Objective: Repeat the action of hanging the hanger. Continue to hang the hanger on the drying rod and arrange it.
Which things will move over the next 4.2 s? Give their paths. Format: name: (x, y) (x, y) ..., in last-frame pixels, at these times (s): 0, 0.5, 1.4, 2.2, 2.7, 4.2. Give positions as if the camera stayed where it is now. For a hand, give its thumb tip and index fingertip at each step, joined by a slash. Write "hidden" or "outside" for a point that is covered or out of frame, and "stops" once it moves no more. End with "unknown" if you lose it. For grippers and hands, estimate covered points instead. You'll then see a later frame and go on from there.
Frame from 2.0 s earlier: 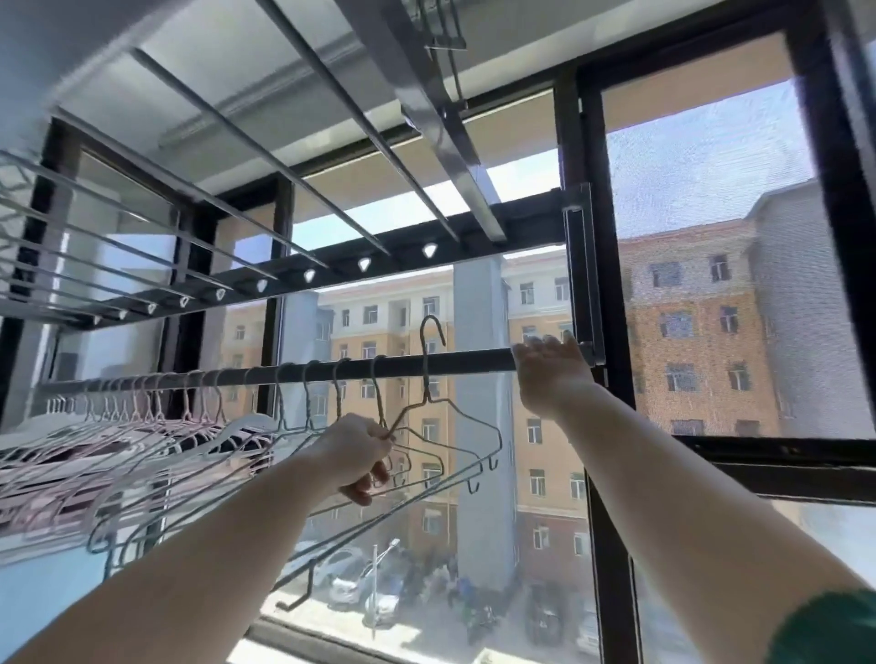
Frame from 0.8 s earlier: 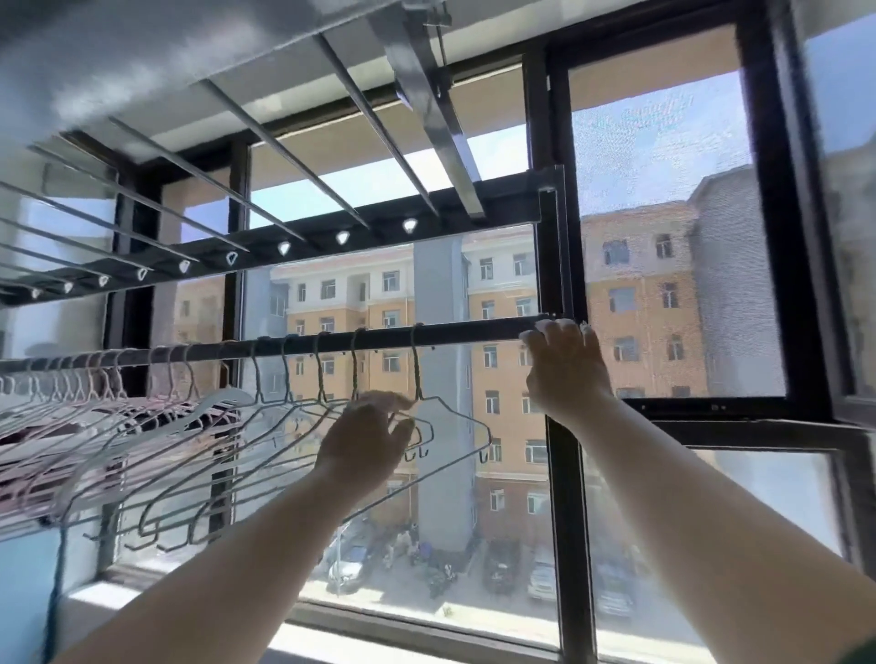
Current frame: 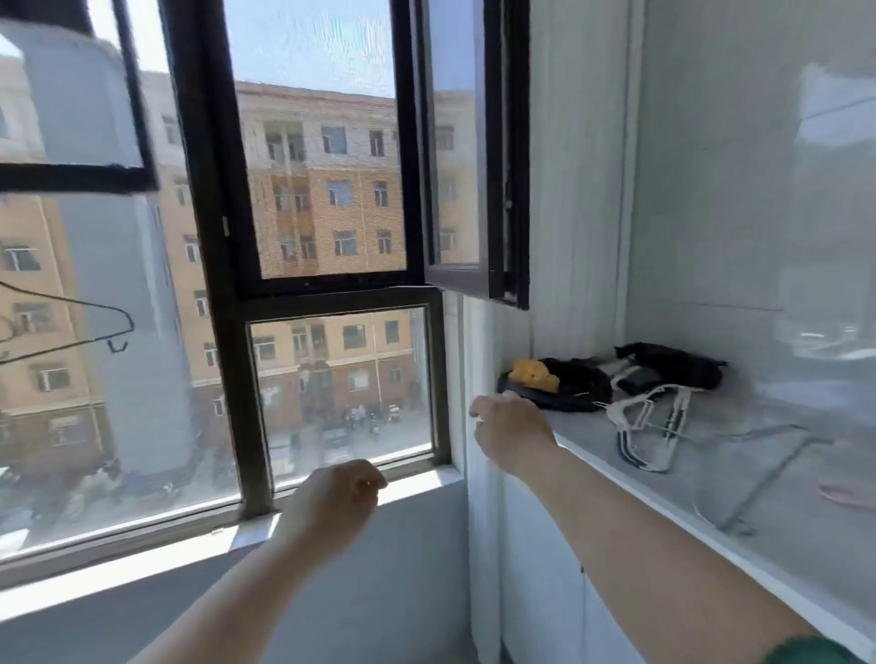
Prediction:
grey-green wire hanger: (760, 465) (760, 465) (769, 454) (734, 439) (380, 538) outside
left hand: (368, 478)/(388, 479) (617, 506)/(629, 509) (693, 487)/(696, 502) (588, 466)/(606, 481) (291, 569)/(302, 594) outside
right hand: (487, 411)/(473, 402) (788, 504)/(781, 493) (805, 502)/(789, 483) (743, 421)/(739, 385) (398, 434)/(390, 441) (83, 197)/(30, 149)

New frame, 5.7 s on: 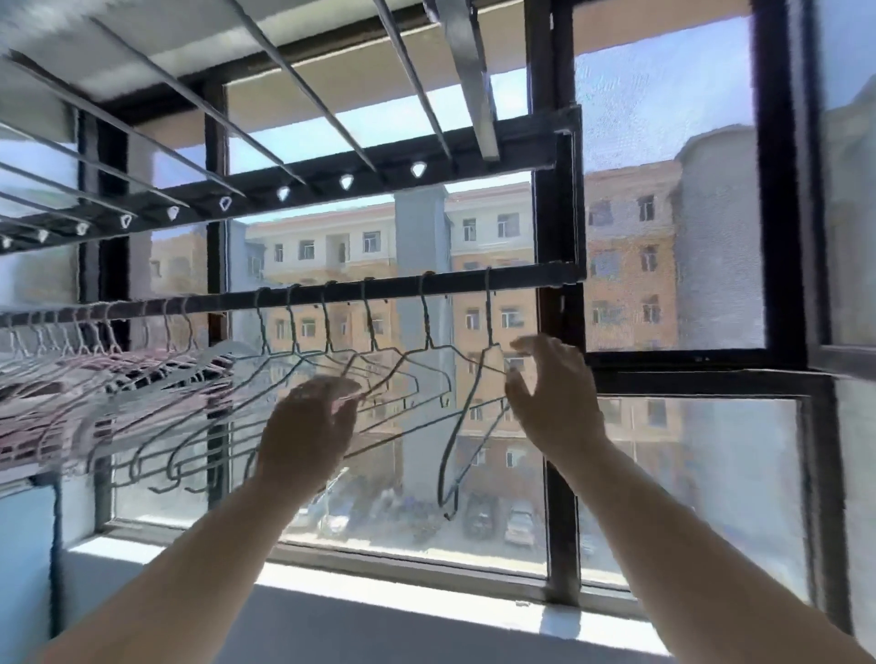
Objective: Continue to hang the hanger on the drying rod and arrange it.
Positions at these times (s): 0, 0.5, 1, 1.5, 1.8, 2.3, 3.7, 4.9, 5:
dark grey wire hanger: (418, 390) (418, 390) (418, 390) (425, 399) (425, 406) stops
grey-green wire hanger: (476, 411) (476, 411) (475, 403) (497, 412) (500, 409) (499, 411) (504, 409) (498, 410) (490, 412)
dark grey wire hanger: (370, 383) (370, 383) (370, 383) (370, 383) (370, 383) (370, 383) (361, 403) (356, 404) (352, 405)
left hand: (352, 392)/(354, 379) (321, 462)/(308, 410) (298, 451)/(288, 413) (329, 476)/(333, 450) (359, 484)/(362, 449) (275, 447)/(281, 418) (305, 459)/(303, 430) (296, 458)/(282, 419) (292, 462)/(278, 421)
right hand: (507, 361)/(508, 333) (382, 487)/(459, 425) (414, 467)/(439, 421) (499, 484)/(508, 450) (513, 479)/(519, 447) (511, 477)/(527, 441) (502, 489)/(503, 482) (460, 489)/(488, 448) (431, 483)/(484, 439)

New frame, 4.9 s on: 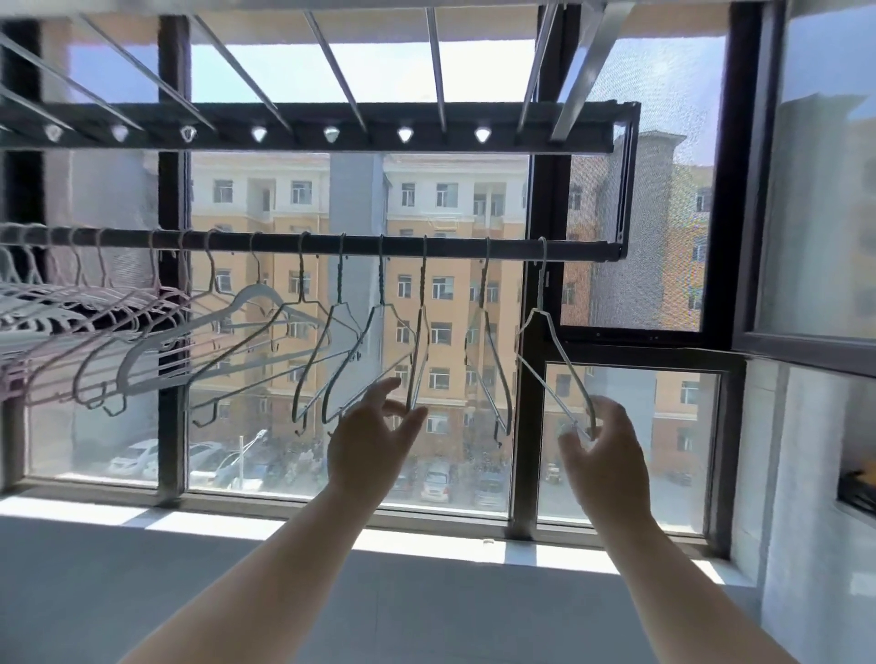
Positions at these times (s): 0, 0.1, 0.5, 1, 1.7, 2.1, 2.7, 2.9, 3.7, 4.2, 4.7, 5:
pale grey plastic hanger: (219, 335) (219, 335) (219, 335) (219, 335) (219, 335) (219, 335) (219, 335) (219, 335) (219, 335) (219, 335) (257, 331) (257, 335)
left hand: (421, 396)/(393, 362) (424, 399)/(392, 363) (322, 398)/(302, 376) (325, 427)/(313, 413) (340, 419)/(322, 417) (271, 433)/(268, 432) outside outside outside/(17, 408) (165, 373)/(152, 336) (180, 369)/(176, 337) (203, 373)/(201, 357)
right hand: (567, 424)/(582, 394) (559, 417)/(586, 385) (532, 422)/(557, 382) (532, 428)/(553, 391) (548, 428)/(557, 395) (544, 427)/(570, 402) (405, 546)/(409, 520) (280, 498)/(296, 484) (178, 322)/(188, 310) (221, 228)/(226, 217) (244, 243)/(247, 233) (250, 245)/(245, 232)

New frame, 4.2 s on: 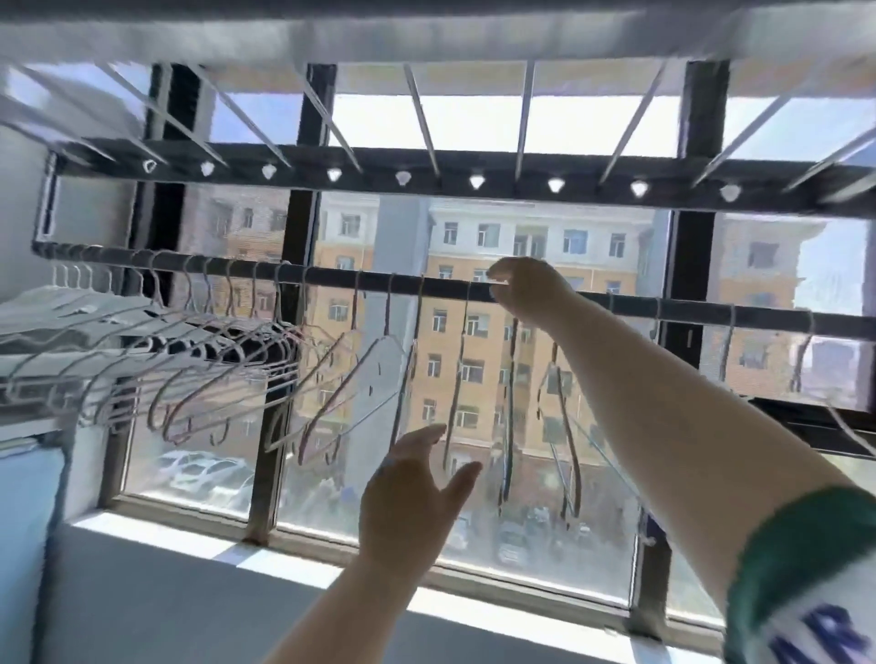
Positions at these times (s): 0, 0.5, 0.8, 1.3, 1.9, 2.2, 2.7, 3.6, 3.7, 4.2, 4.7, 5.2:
dark wire hanger: (407, 383) (407, 383) (407, 383) (407, 383) (400, 391) (383, 398) (383, 398) (386, 386) (385, 388) (380, 387) (372, 386) (384, 398)
dusty pink wire hanger: (328, 381) (328, 381) (328, 381) (328, 381) (328, 381) (321, 376) (304, 374) (317, 381) stops
left hand: (477, 448)/(442, 399) (470, 440)/(446, 398) (481, 444)/(461, 420) (423, 429)/(422, 422) (386, 428)/(379, 406) (333, 424)/(326, 411) (258, 407)/(243, 383) (247, 416)/(251, 389) (251, 415)/(251, 390) (248, 411)/(242, 377) (180, 414)/(199, 405) (175, 500)/(195, 491)
right hand: (496, 283)/(487, 269) (473, 294)/(465, 282) (476, 296)/(461, 281) unknown

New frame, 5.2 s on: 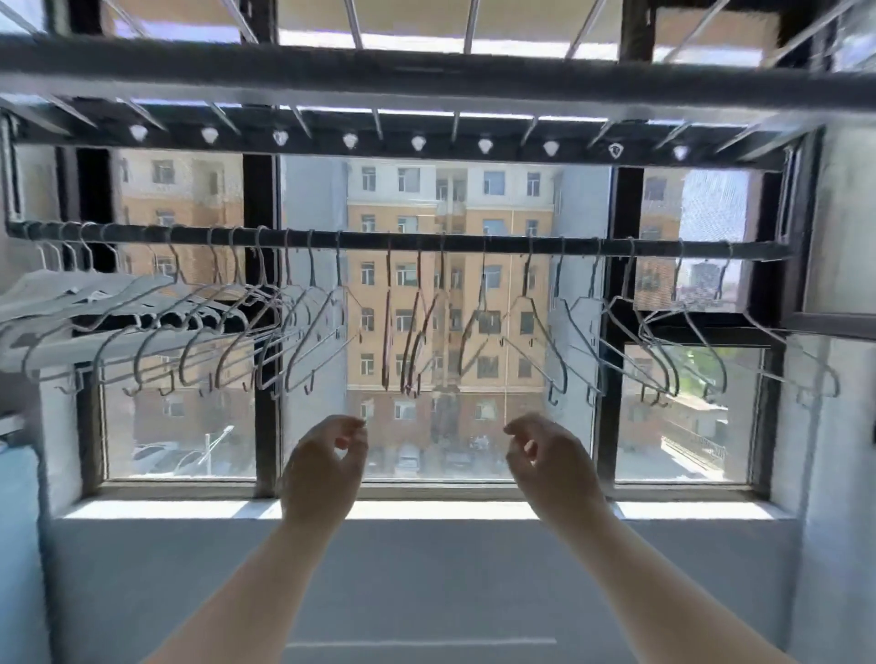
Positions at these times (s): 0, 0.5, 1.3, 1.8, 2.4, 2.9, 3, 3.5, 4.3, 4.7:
dusty pink wire hanger: (386, 340) (386, 340) (381, 334) (378, 334) (374, 334) (376, 333) (376, 334) (374, 333) (369, 333) (379, 329)
left hand: (355, 421)/(359, 416) (366, 389)/(349, 380) (385, 359)/(378, 361) (370, 362)/(366, 364) (365, 364)/(362, 364) (365, 365)/(361, 367) (367, 365)/(363, 368) (369, 365)/(362, 367) (364, 366)/(349, 356) (401, 369)/(380, 357)
right hand: (513, 428)/(500, 417) (513, 434)/(499, 423) (451, 346)/(464, 334) (466, 349)/(469, 336) (443, 336)/(466, 333) (480, 354)/(485, 344) (497, 355)/(499, 346) (512, 357)/(515, 347) (510, 359)/(513, 347) (541, 366)/(541, 353)

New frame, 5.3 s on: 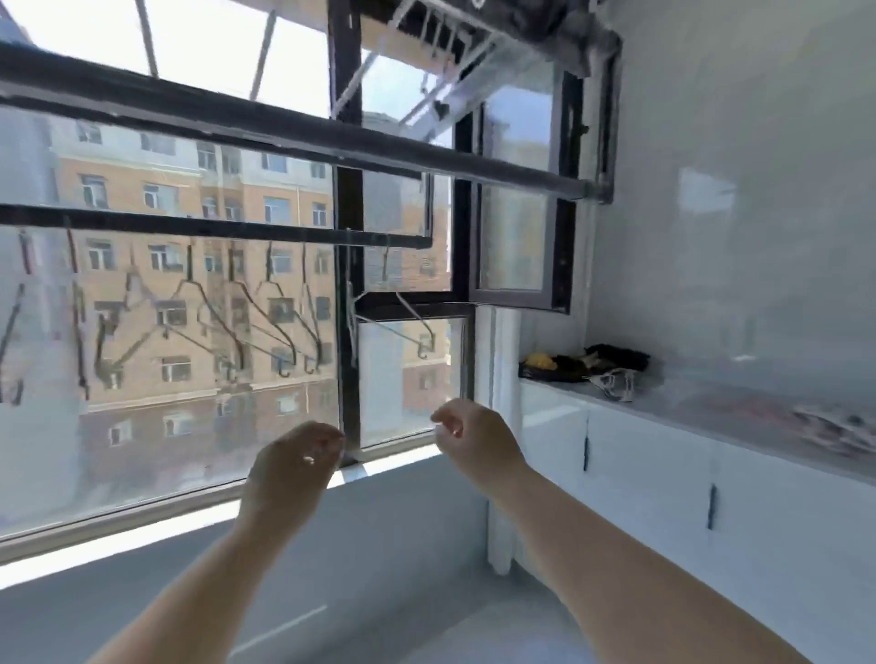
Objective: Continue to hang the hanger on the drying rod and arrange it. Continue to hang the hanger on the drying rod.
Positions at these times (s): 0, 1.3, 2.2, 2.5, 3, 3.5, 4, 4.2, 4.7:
white plastic hanger with metal hook: (835, 427) (835, 427) (831, 409) (841, 408) (839, 381) (686, 361) (566, 418) (535, 482) outside
left hand: (343, 440)/(355, 442) (739, 449)/(745, 453) (733, 417)/(720, 417) (732, 415)/(721, 414) (734, 419)/(724, 416) (682, 376)/(680, 377) (569, 430)/(579, 432) (517, 488)/(538, 486) unknown
right hand: (435, 420)/(428, 413) (839, 460)/(828, 457) (837, 424)/(838, 427) (856, 421)/(850, 424) outside (735, 371)/(728, 373) (615, 439)/(608, 448) (584, 488)/(566, 492) outside

